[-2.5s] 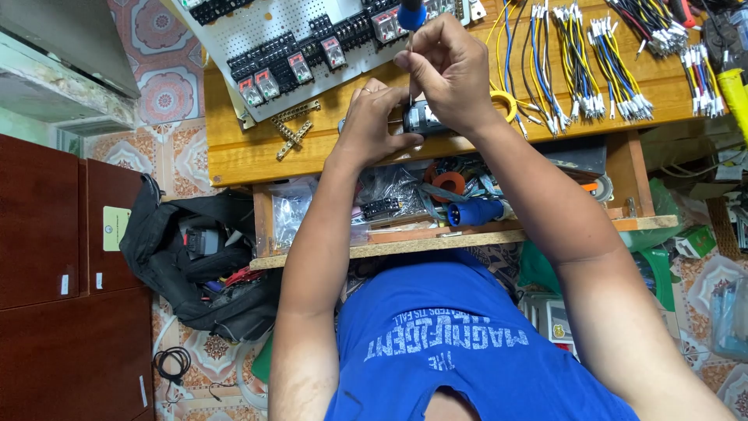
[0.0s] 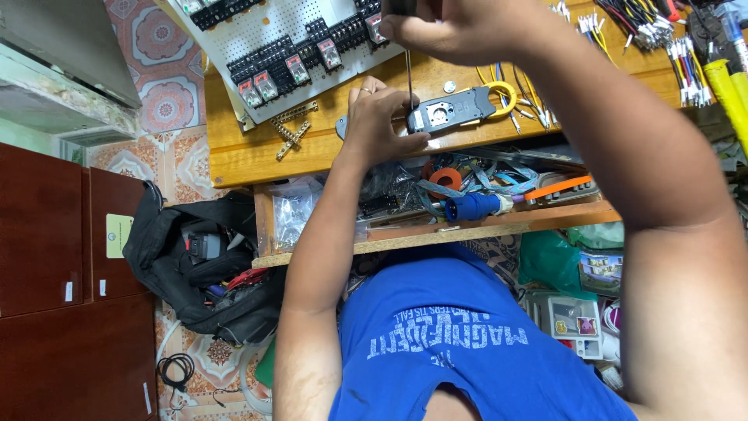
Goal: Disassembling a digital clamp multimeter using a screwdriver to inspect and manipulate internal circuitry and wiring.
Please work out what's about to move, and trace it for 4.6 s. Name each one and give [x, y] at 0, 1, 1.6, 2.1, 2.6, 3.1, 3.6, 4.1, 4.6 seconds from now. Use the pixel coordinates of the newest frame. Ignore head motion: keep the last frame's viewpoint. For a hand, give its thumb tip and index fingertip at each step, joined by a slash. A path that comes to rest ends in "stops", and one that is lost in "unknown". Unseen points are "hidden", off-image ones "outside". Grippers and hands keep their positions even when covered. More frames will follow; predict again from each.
blue and black handled screwdriver: hidden [398, 31] [397, 47] [407, 42] [418, 42] [412, 40] stops

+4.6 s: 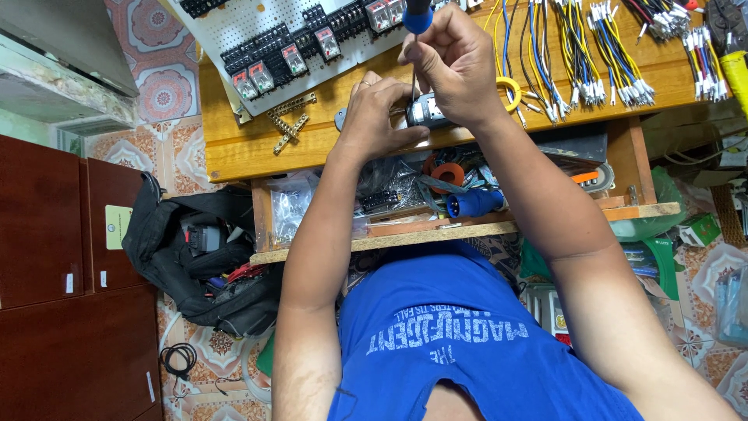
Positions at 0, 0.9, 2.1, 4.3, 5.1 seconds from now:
blue and black handled screwdriver: [416, 34] [430, 29] [511, 42] outside outside
left hand: [427, 133]/[417, 102] [428, 134]/[416, 99] [387, 120]/[378, 112] [487, 76]/[486, 71] [499, 99]/[482, 75]
right hand: [408, 47]/[416, 47] [425, 38]/[418, 42] [544, 3]/[519, 28] outside [506, 20]/[494, 21]

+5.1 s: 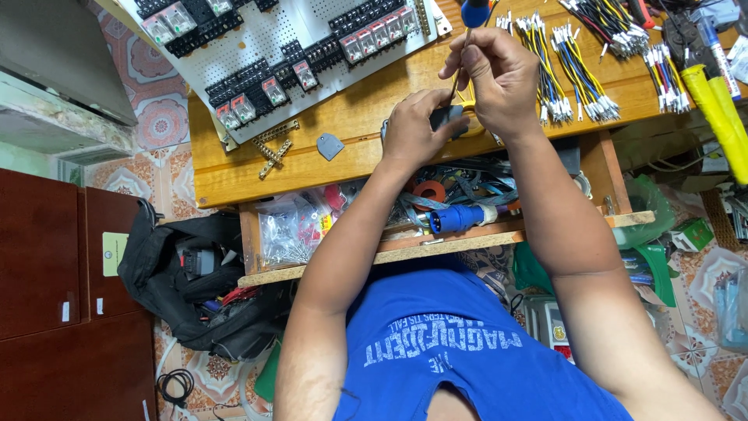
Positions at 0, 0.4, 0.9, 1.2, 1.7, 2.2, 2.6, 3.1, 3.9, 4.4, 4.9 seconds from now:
blue and black handled screwdriver: [471, 28] [471, 35] [463, 37] [458, 32] [464, 36] [468, 48] [470, 57] [485, 69] [504, 60] [482, 69] [473, 76]
left hand: [470, 119]/[453, 97] [470, 125]/[451, 103] [465, 123]/[451, 102] [456, 115]/[448, 106] [442, 114]/[447, 111] [434, 114]/[448, 112] [446, 108]/[447, 110] [388, 114]/[385, 108] [366, 127]/[368, 115] [447, 132]/[455, 114] [449, 133]/[454, 124]
right hand: [463, 49]/[453, 50] [450, 60]/[469, 59] [443, 63]/[463, 58] [451, 57]/[442, 50] [453, 57]/[443, 47] [467, 51]/[456, 44] [473, 54]/[459, 47] [505, 45]/[492, 46] [488, 82]/[480, 78] [466, 91]/[465, 91] [450, 97]/[474, 97]

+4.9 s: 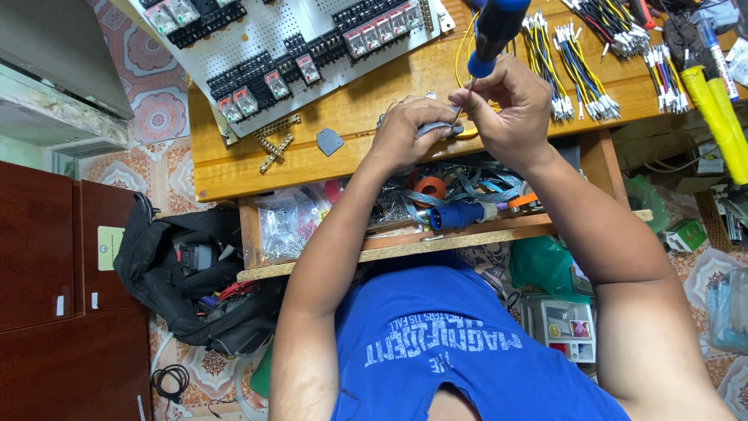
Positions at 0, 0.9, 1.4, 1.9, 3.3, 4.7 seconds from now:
blue and black handled screwdriver: [477, 74] [480, 46] [482, 46] [480, 64] [472, 63] [483, 70]
right hand: [453, 94]/[477, 94] [461, 73]/[477, 77] [463, 72]/[474, 81] [464, 86]/[469, 89] [453, 80]/[452, 45] [458, 104]/[477, 75]

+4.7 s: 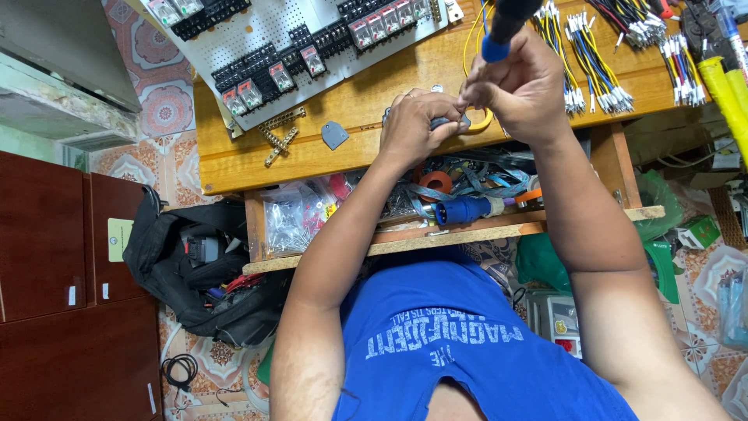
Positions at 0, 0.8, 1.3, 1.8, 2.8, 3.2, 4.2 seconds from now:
blue and black handled screwdriver: [492, 58] [484, 66] [479, 70] [482, 67] [503, 50] [530, 31] [535, 22]
left hand: [467, 127]/[461, 124] [459, 136]/[459, 126] [460, 136]/[456, 126] [460, 132]/[456, 126] [460, 133]/[460, 124] [457, 122]/[461, 120] [358, 116]/[352, 109]
right hand: [465, 94]/[486, 64] [466, 85]/[475, 77] [463, 93]/[472, 81] [463, 88]/[465, 82] [488, 72]/[474, 74] [510, 60]/[493, 62] [566, 23]/[565, 18]

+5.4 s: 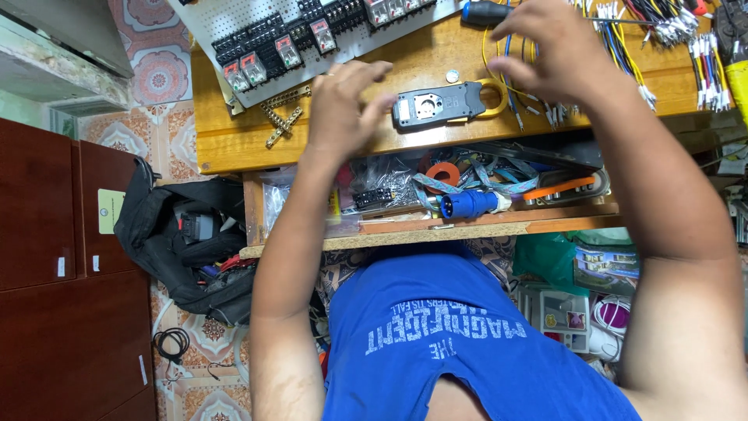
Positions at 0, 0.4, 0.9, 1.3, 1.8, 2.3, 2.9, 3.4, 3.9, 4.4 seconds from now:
left hand: [394, 95]/[389, 64] [423, 134]/[422, 74] [423, 136]/[422, 82] [424, 139]/[424, 87] [424, 139]/[422, 92] [449, 145]/[438, 92] [453, 136]/[442, 95] stops
right hand: [490, 63]/[493, 34] [436, 140]/[436, 79] [436, 139]/[434, 87] [436, 138]/[433, 90] [438, 142]/[434, 91] [452, 152]/[442, 91] [471, 145]/[466, 88] [468, 144]/[466, 90] [468, 139]/[465, 88] [483, 139]/[470, 91]

